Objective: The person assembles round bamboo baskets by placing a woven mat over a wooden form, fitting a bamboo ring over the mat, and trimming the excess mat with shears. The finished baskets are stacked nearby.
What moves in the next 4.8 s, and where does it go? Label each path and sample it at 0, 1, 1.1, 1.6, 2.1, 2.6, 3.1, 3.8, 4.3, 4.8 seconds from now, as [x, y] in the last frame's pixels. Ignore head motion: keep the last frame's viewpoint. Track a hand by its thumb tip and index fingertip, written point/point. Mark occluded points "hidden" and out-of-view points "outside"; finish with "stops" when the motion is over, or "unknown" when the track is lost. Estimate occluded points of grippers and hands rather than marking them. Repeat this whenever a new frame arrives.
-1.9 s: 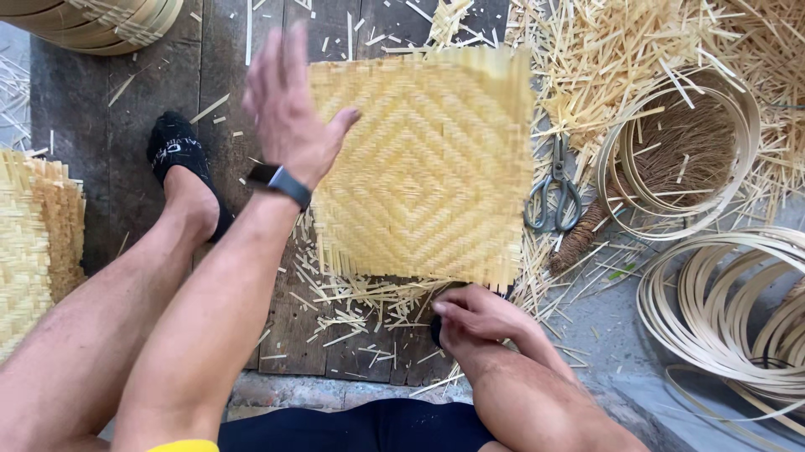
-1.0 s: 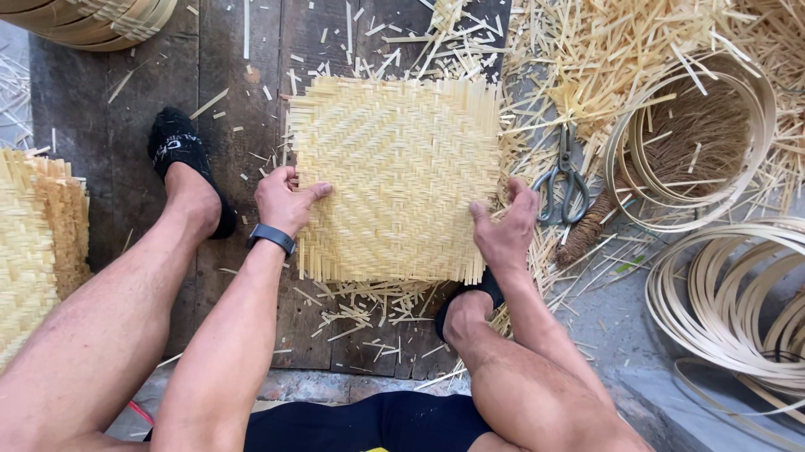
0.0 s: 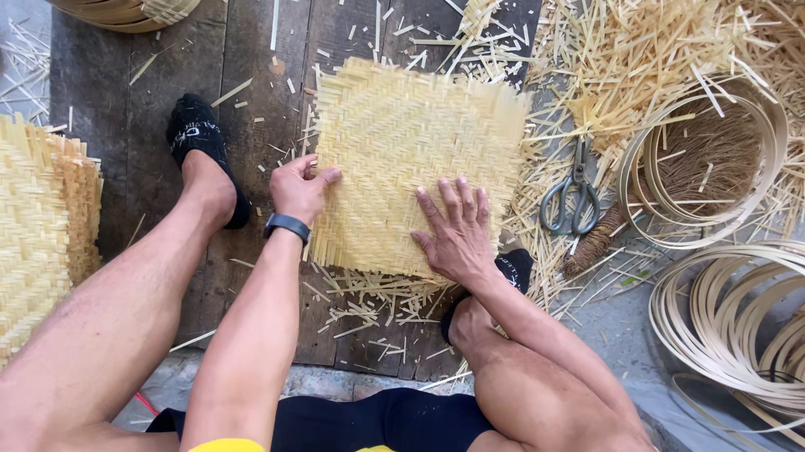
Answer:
woven bamboo mat: [413, 169] [424, 174] [422, 180] [424, 181] [438, 178] stops
bamboo ring: [702, 164] [702, 164] [702, 164] [702, 164] [745, 156] outside [592, 287] [552, 317] [513, 127] [492, 97]
left hand: [337, 168]/[317, 152] [415, 272]/[389, 270] [405, 275]/[397, 278] [397, 273]/[394, 273] [462, 313]/[452, 310] [695, 322]/[725, 272] [610, 257]/[609, 279] [542, 200]/[530, 290] [347, 136]/[407, 154] [336, 89]/[362, 126]
right hand: [413, 238]/[420, 193] [423, 239]/[428, 192] [421, 243]/[425, 196] [597, 198]/[616, 183] [724, 216]/[720, 219] outside [598, 338]/[668, 271] [544, 264]/[593, 260] [765, 217]/[697, 206] [679, 195]/[666, 173]

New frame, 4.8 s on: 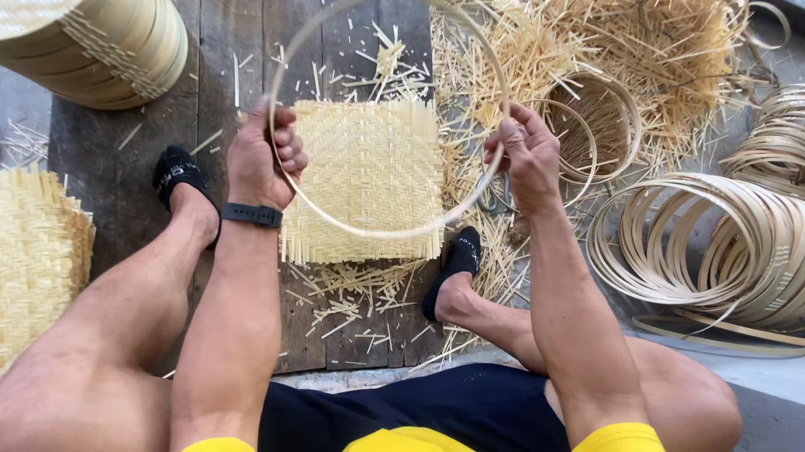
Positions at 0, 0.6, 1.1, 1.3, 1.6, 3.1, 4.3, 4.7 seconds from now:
bamboo ring: [389, 113] [359, 180] [358, 177] [361, 179] [363, 184] [359, 171] [363, 181] [358, 177]
left hand: [259, 95]/[283, 120] [287, 185]/[280, 174] [289, 185]/[284, 181] [293, 186]/[289, 182] [295, 191]/[289, 188] unknown
right hand: [506, 122]/[497, 114] [426, 177]/[428, 169] [429, 179]/[432, 173] [432, 176]/[434, 169] [434, 183]/[437, 174] [327, 256]/[335, 205] [405, 123]/[408, 149] [319, 122]/[340, 143]

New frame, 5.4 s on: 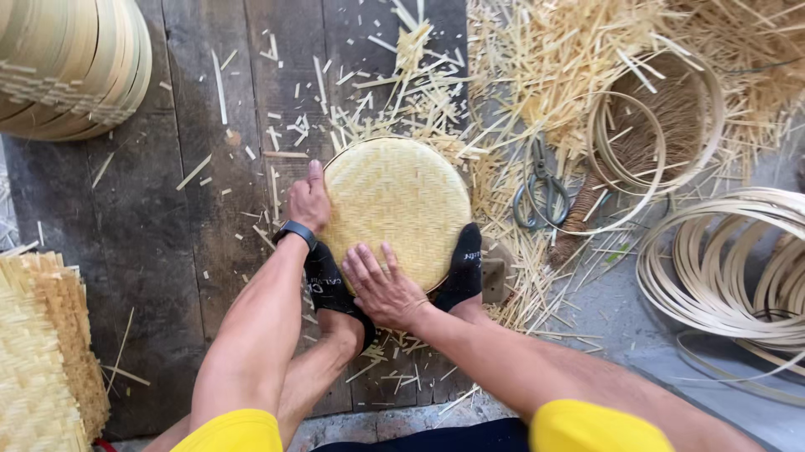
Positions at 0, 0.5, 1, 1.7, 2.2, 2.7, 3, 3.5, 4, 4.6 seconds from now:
woven bamboo mat: [395, 213] [396, 212] [377, 219] [409, 214] [392, 214] [391, 218] [394, 214] [393, 216] stops
bamboo ring: [395, 216] [396, 215] [377, 220] [412, 214] [394, 216] [393, 218] [395, 214] [395, 218] [394, 220] [397, 225]
round wooden form: hidden hidden hidden [408, 214] [392, 215] [389, 219] [393, 214] [393, 218] [391, 221] [395, 225]
metal shears: hidden hidden hidden hidden [528, 179] [523, 196] [518, 243] [482, 222] [483, 208] [471, 195]
left hand: [313, 161]/[319, 201] [310, 183]/[293, 184] [273, 199]/[292, 204] [290, 185]/[329, 183] [411, 216]/[370, 182] [445, 200]/[373, 179] [442, 200]/[376, 177] [447, 205]/[376, 177] [442, 224]/[388, 176] [434, 253]/[413, 186]
right hand: [352, 297]/[342, 256] [466, 213]/[476, 195] [466, 209]/[465, 209] [519, 196]/[475, 188] [525, 212]/[541, 194] [521, 231]/[534, 217] [507, 262]/[529, 257] [495, 234]/[507, 234] [493, 217]/[507, 209] [483, 215]/[503, 200]

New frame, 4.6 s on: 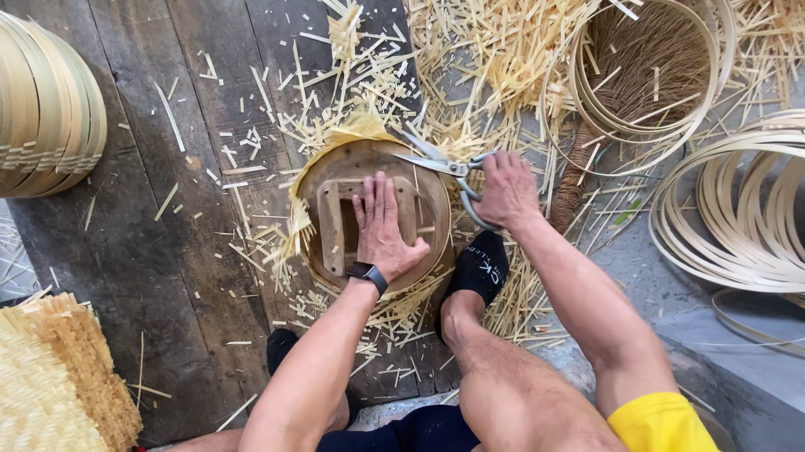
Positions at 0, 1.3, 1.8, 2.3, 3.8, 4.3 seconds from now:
woven bamboo mat: [371, 213] [354, 221] [362, 230] [360, 230] [354, 233] [355, 236]
bamboo ring: [372, 217] [355, 222] [362, 230] [360, 230] [354, 233] [356, 236]
round wooden form: [374, 217] [356, 222] [362, 230] [360, 230] [354, 233] [356, 236]
metal shears: [458, 172] [450, 175] [436, 175] [444, 161] [449, 180] [445, 175]
left hand: [421, 240]/[384, 175] [408, 227]/[357, 198] [410, 257]/[375, 204] [399, 273]/[381, 214] [403, 257]/[372, 199] [396, 273]/[392, 217]
right hand: [473, 191]/[493, 172] [461, 190]/[483, 166] [455, 184]/[472, 161] [450, 186]/[477, 153] [459, 184]/[470, 177] [461, 183]/[471, 172]

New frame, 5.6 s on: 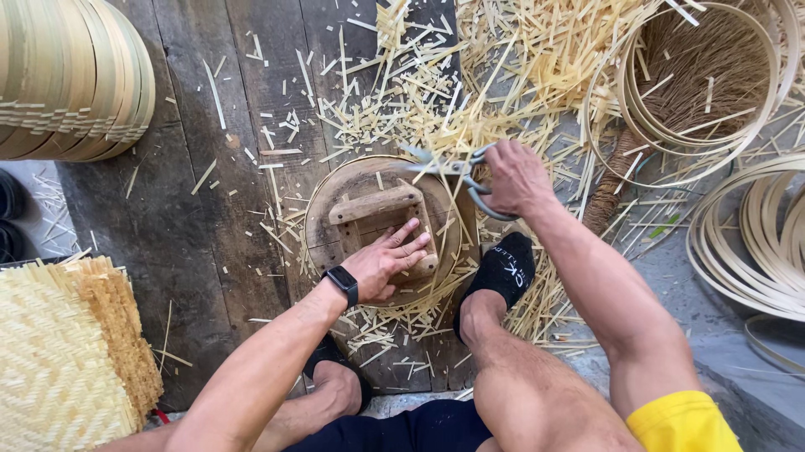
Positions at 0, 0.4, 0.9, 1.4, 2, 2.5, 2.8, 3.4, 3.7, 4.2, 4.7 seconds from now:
woven bamboo mat: [384, 231] hidden hidden hidden hidden hidden hidden hidden [428, 155] [296, 150] [380, 172]
bamboo ring: [384, 231] [387, 231] [393, 230] [392, 227] [384, 228] [393, 198] [396, 180] [383, 158] [431, 159] [296, 149] [379, 172]
round wooden form: [384, 231] [387, 231] [393, 230] [392, 227] [384, 228] [393, 198] [396, 180] [388, 157] [441, 174] [439, 193] [411, 189]
metal shears: [463, 169] [503, 149] [563, 148] stops
left hand: [385, 288]/[425, 253] [400, 284]/[422, 262] [411, 158]/[406, 153] [370, 144]/[359, 158] [317, 178]/[315, 183] [323, 219]/[322, 224] [370, 251]/[365, 251] [361, 231]/[339, 214] [388, 239]/[371, 185] [155, 151]/[206, 139] [294, 124]/[293, 130]
right hand: [480, 186]/[500, 163] [513, 168]/[528, 165] [472, 215]/[479, 213] [503, 194]/[503, 191] [457, 233]/[467, 222] [465, 208]/[472, 196] [470, 210]/[473, 209] [388, 220]/[403, 183] [465, 171]/[435, 174] [510, 212]/[461, 204] [483, 229]/[487, 236]

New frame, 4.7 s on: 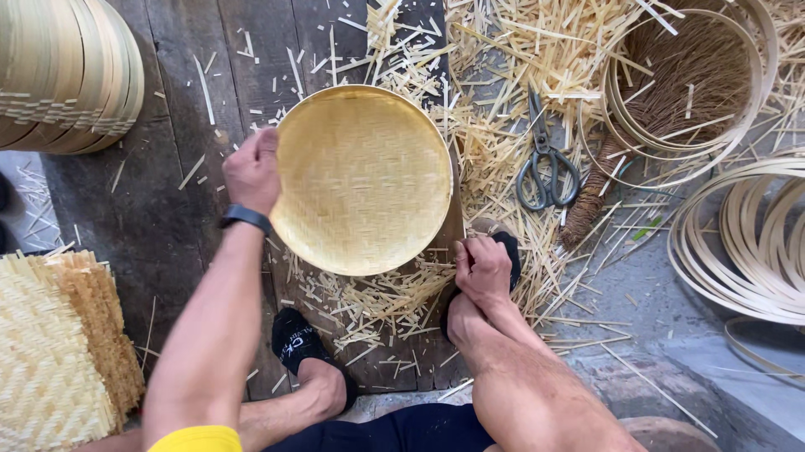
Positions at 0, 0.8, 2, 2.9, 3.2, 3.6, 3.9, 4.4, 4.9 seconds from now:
woven bamboo mat: [360, 180] [226, 72] outside outside outside outside outside hidden hidden
bamboo ring: [360, 180] [233, 71] outside outside outside outside outside hidden hidden
round wooden form: [387, 199] [333, 195] stops
woven bamboo mat: [45, 354] [45, 354] [45, 354] [13, 337] outside [364, 172] [374, 177] [384, 185] [398, 180]
left hand: [276, 131]/[275, 137] [219, 179]/[230, 161] [62, 351]/[43, 319] [87, 326]/[75, 321] outside [359, 268]/[371, 231] [308, 197]/[268, 185] [309, 204]/[294, 202] [335, 224]/[333, 231]
right hand: [462, 236]/[466, 244] [470, 228]/[475, 237] [489, 233]/[489, 230] [476, 244]/[463, 251] [500, 232]/[484, 238] [518, 181]/[495, 186] [455, 174]/[464, 165] [458, 183]/[468, 177] [396, 238]/[388, 203]

